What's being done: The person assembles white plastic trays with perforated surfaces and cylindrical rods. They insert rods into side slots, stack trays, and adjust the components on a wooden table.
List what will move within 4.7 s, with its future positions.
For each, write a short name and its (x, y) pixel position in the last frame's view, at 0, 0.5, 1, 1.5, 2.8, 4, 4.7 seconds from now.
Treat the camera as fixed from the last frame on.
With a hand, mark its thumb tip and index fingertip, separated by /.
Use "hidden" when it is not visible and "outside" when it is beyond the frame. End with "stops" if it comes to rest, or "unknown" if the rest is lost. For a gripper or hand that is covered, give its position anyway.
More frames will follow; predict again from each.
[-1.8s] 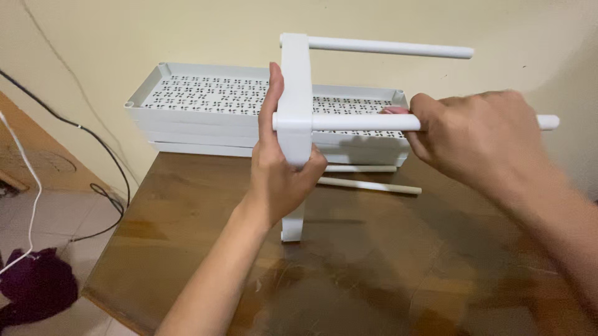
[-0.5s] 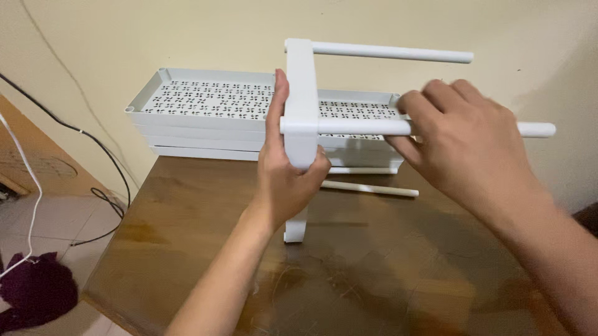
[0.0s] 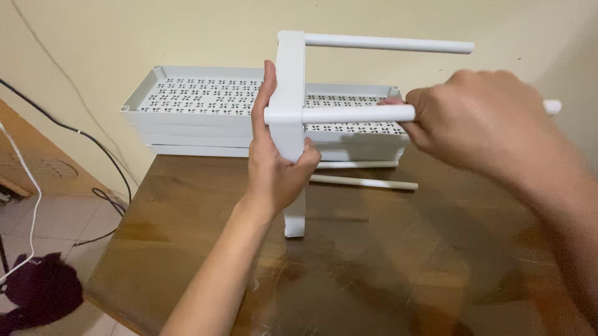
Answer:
white perforated tray with attached rods: (291, 126) (299, 133) (300, 128) (294, 122) (296, 129) (297, 137) (292, 139)
white cylindrical rod: (430, 112) (427, 125) (435, 83) (335, 14) hidden hidden hidden
white cylindrical rod: (363, 182) (363, 182) (363, 182) (363, 182) (380, 216) (379, 223) (378, 228)
left hand: (308, 139)/(268, 79) (321, 182)/(283, 133) (328, 178)/(317, 161) (324, 123)/(303, 94) (329, 184)/(303, 136) (310, 167)/(315, 169) (308, 169)/(310, 162)
right hand: (402, 121)/(428, 121) (398, 150)/(413, 115) (368, 226)/(373, 165) (311, 243)/(323, 181) (321, 221)/(315, 201) (356, 231)/(353, 218) (338, 235)/(341, 227)

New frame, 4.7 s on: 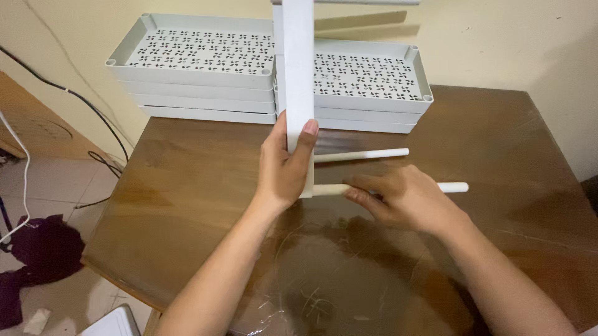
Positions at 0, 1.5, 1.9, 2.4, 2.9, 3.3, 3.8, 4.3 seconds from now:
white perforated tray with attached rods: (298, 89) (306, 88) (303, 89) (299, 87) (304, 87) (297, 87) (250, 89) (182, 99)
white cylindrical rod: hidden hidden hidden hidden hidden hidden (388, 55) (295, 59)
white cylindrical rod: (391, 189) (392, 195) (391, 193) (390, 191) (391, 192) (375, 196) (335, 199) (285, 195)
left hand: (315, 123)/(318, 117) (316, 130)/(316, 117) (314, 129)/(316, 119) (313, 129)/(313, 115) (326, 140)/(315, 120) (314, 159)/(298, 125) (271, 178)/(262, 155) (222, 179)/(205, 157)
right hand: (345, 197)/(348, 189) (376, 194)/(393, 188) (374, 201)/(387, 202) (365, 188)/(380, 188) (366, 199)/(377, 194) (359, 209)/(353, 186) (321, 208)/(314, 192) (289, 205)/(287, 188)

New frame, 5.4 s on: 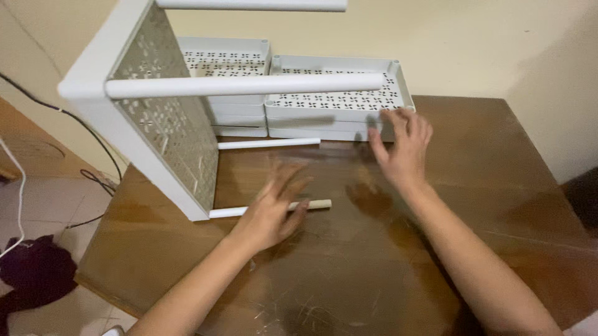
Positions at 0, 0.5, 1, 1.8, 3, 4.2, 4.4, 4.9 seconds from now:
white perforated tray: (336, 96) (346, 89) (401, 88) (555, 133) (475, 171) (466, 177) (460, 180) (464, 192)
left hand: (305, 205)/(306, 178) (339, 211)/(343, 196) (360, 198)/(366, 168) (469, 202)/(497, 186) (454, 228)/(465, 218) (411, 203)/(420, 195) (411, 202)/(417, 192) (427, 207)/(431, 201)
right hand: (373, 131)/(387, 112) (387, 123)/(389, 110) (435, 140)/(442, 130) (536, 203)/outside (545, 209)/(547, 190) (551, 217)/(551, 197) (542, 219)/(541, 201) (550, 227)/(542, 209)

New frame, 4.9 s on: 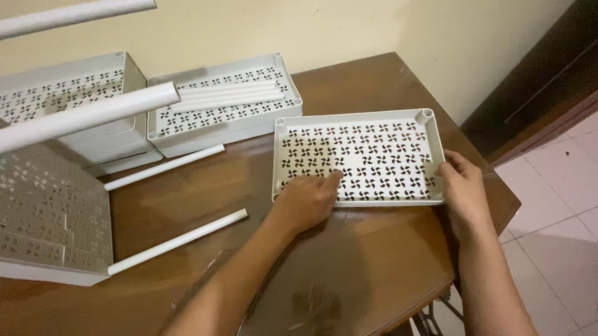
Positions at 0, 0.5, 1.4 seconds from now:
white perforated tray: (358, 160) (382, 145) (391, 141)
left hand: (332, 183)/(336, 175) (361, 147)/(370, 132) (379, 169)/(373, 154)
right hand: (440, 168)/(434, 153) (460, 156)/(464, 149) (388, 159)/(381, 153)

